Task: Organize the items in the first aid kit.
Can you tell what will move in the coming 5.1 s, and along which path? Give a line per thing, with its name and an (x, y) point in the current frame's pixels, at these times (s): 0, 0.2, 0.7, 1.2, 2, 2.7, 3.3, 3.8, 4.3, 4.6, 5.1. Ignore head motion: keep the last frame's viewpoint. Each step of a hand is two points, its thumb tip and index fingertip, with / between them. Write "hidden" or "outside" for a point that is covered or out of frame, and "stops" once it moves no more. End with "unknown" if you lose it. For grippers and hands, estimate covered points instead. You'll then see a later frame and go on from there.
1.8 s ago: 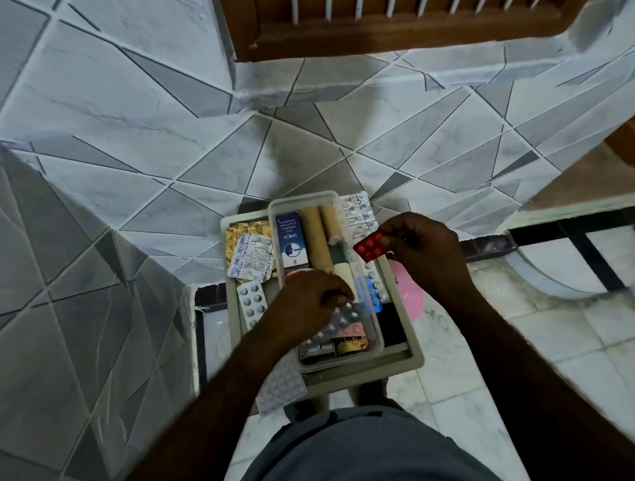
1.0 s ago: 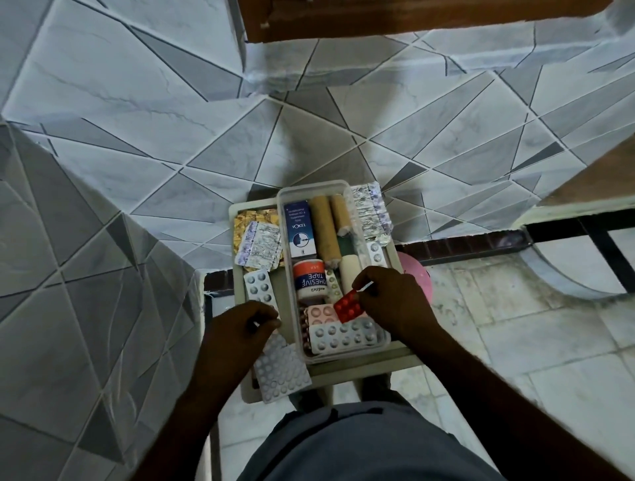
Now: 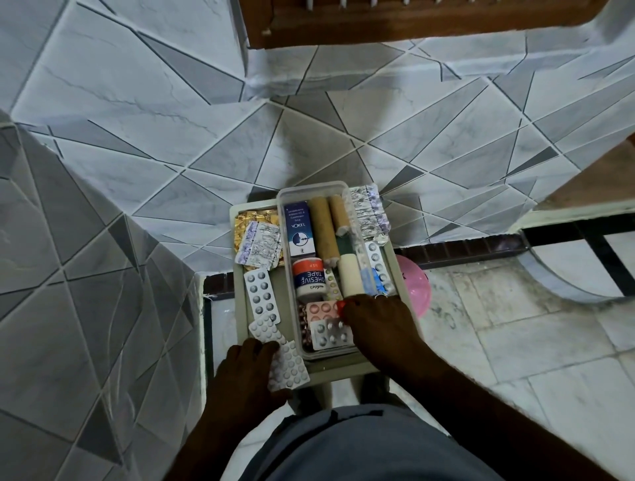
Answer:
red blister pack: (341, 307) (341, 307) (357, 306) stops
large white blister pack: (286, 368) (287, 370) (288, 365) (270, 331) (298, 313) (334, 321) (335, 324) (335, 325) (339, 326) (335, 324) (329, 324)
blue blister pack: (379, 283) (379, 283) (379, 283) (380, 280) (376, 275) (379, 252) (338, 282) (331, 287) (328, 280) (330, 275) (326, 267)
left hand: (290, 414)/(276, 357) (292, 409)/(277, 357) (294, 408)/(280, 354) (276, 369)/(257, 316) (307, 342)/(289, 294) (335, 340)/(330, 290) (331, 338)/(330, 302) (327, 332)/(325, 314) (328, 335)/(324, 312) (331, 327)/(326, 308) (251, 292)/(236, 289)
right hand: (356, 320)/(351, 322) (355, 321)/(349, 317) (401, 283)/(401, 284) (374, 294)/(380, 285) (366, 292)/(361, 262) (373, 285)/(371, 231) (345, 301)/(335, 258) (348, 314)/(331, 275) (336, 302)/(333, 280) (344, 282)/(342, 279) (376, 269)/(387, 262)

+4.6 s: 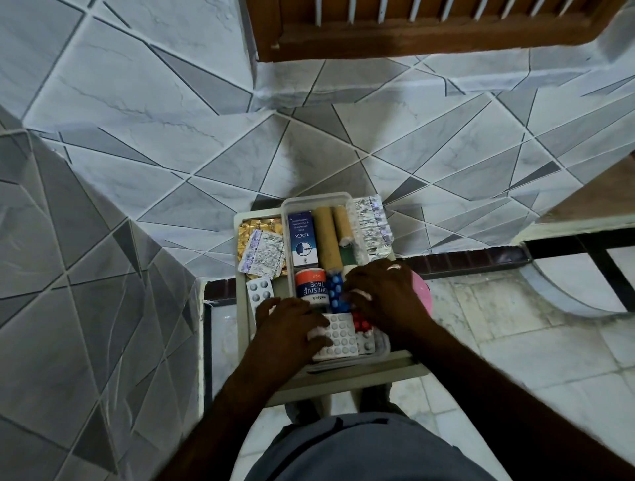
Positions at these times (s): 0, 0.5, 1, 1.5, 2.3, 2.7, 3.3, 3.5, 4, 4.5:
silver ten-pill blister pack: (260, 295) (260, 295) (263, 300) (259, 295) (349, 341) (352, 341) (346, 346) stops
silver ten-pill blister pack: hidden (381, 279) (378, 275) (385, 284) (338, 290) (333, 309) (342, 328) (344, 322) (339, 322) (339, 322)
left hand: (334, 339)/(328, 319) (254, 301)/(239, 297) (277, 312)/(250, 291) (263, 297)/(260, 295) (339, 324)/(342, 323) (326, 356)/(335, 339) (317, 378)/(325, 354) (325, 349)/(334, 323) (279, 346)/(260, 313) (290, 365)/(268, 324)
right hand: (347, 293)/(345, 290) (379, 280)/(390, 273) (368, 283)/(382, 274) (385, 273)/(386, 267) (341, 272)/(330, 270) (338, 289)/(331, 285) (325, 314)/(320, 308) (335, 299)/(325, 294) (388, 266)/(383, 259) (383, 272)/(389, 266)

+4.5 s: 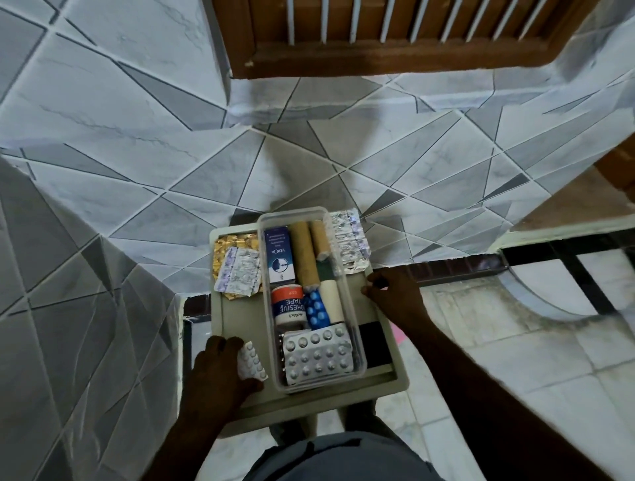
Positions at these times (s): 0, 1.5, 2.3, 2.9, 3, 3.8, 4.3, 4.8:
small white blister pack: (252, 363) (315, 313) stops
purple-printed foil strip: (238, 272) (238, 272) (239, 270) (238, 270) (239, 270) (273, 260) (276, 250) (278, 252)
silver printed foil strip: (349, 237) (349, 237) (348, 235) (347, 236) (348, 234) (318, 239) (309, 243) (307, 243)
left hand: (266, 387)/(244, 343) (301, 289)/(306, 279) (242, 281)/(218, 274) (239, 278)/(218, 272) (232, 277)/(219, 273) (252, 280)/(249, 270) (266, 259)/(263, 252) (277, 260)/(268, 244)
right hand: (360, 287)/(366, 280) (323, 300)/(324, 288) (364, 252)/(364, 247) (357, 247)/(371, 236) (358, 243)/(370, 235) (341, 247)/(344, 239) (329, 247)/(333, 240) (313, 269)/(317, 247)

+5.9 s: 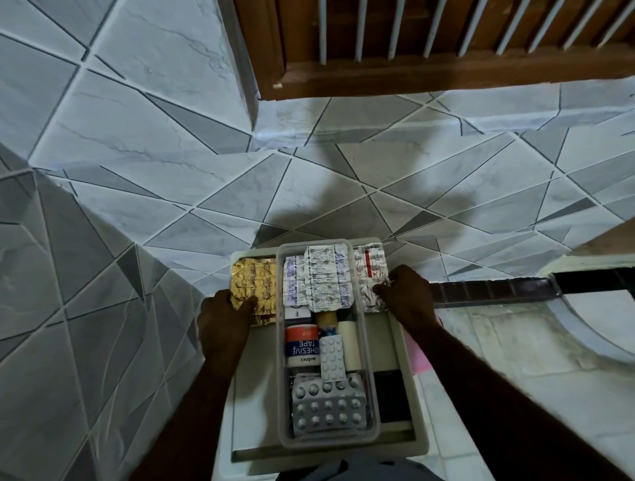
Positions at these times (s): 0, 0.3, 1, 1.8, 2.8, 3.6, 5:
gold foil strip: (253, 285) (253, 284) (311, 350) (301, 371) (304, 371) (304, 371) hidden
silver foil strip with red stripe: (371, 276) (373, 275) (359, 296) (335, 361) (342, 366) (342, 366) hidden
tan foil strip with red label: hidden hidden (254, 298) (254, 298) (257, 284) (229, 283) (297, 395)
white foil tablet strip: hidden hidden hidden (369, 291) (372, 279) (382, 266) (338, 365)
left hand: (252, 295)/(237, 299) (237, 290)/(234, 288) (278, 363)/(277, 354) (300, 381)/(295, 347) (265, 304)/(247, 298) (208, 311)/(208, 297) (308, 424)/(298, 371)
right hand: (375, 285)/(386, 282) (378, 282)/(386, 278) (380, 319)/(385, 305) (343, 369)/(347, 344) (381, 297)/(393, 303) (402, 283)/(403, 280) (330, 416)/(334, 373)

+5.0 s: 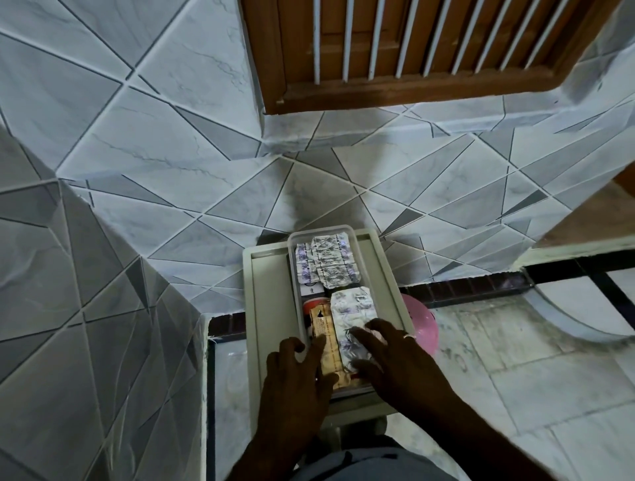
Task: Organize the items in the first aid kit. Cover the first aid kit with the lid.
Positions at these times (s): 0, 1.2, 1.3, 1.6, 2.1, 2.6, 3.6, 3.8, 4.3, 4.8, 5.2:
white foil tablet strip: (355, 323) (357, 336) stops
small black square packet: (402, 357) (402, 357) (402, 357) (400, 356) (402, 354) (410, 303) (318, 288) stops
left hand: (337, 370)/(323, 327) (314, 340)/(309, 359) (313, 340)/(308, 360) (313, 342)/(310, 359) (312, 342)/(311, 358) (313, 339)/(311, 345) (306, 325)/(307, 324) (314, 323)/(310, 332) (308, 328)/(298, 341) (302, 335)/(292, 343) (299, 330)/(283, 343)
right hand: (355, 363)/(353, 329) (399, 339)/(393, 328) (399, 342)/(394, 329) (398, 362)/(391, 331) (393, 353)/(394, 332) (416, 299)/(412, 288) (356, 264)/(354, 256) (389, 298)/(383, 296) (378, 320)/(375, 324) (376, 328)/(369, 332) (404, 316)/(398, 318)

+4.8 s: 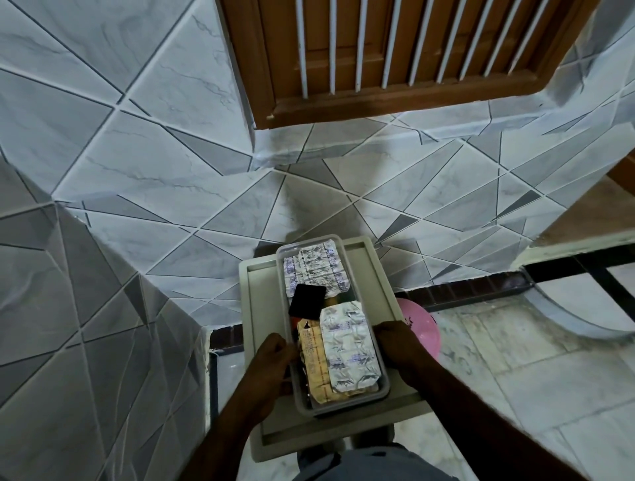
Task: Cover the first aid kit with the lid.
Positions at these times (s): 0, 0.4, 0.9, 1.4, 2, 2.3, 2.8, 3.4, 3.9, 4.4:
first aid lid with green label: hidden (383, 324) (420, 289) (343, 318) (330, 330) (329, 329) (323, 329) (325, 324) stops
clear plastic first aid box: (330, 323) (327, 323) (322, 328) (298, 337) (329, 338) (329, 337) (324, 337) hidden hidden hidden
left hand: (299, 347)/(289, 356) (295, 343)/(279, 357) (295, 351)/(281, 364) (294, 353)/(293, 364) (293, 348)/(292, 347) (297, 354)/(290, 341) (301, 354)/(298, 339) (300, 352)/(289, 350) (319, 425)/(299, 411) (322, 414)/(299, 410)
right hand: (373, 337)/(366, 340) (400, 324)/(394, 326) (458, 301)/(449, 300) (385, 318)/(373, 319) (370, 326)/(362, 328) (373, 327)/(359, 330) (366, 325)/(357, 321) (363, 323)/(360, 324) (376, 411)/(376, 379) (369, 396)/(382, 392)

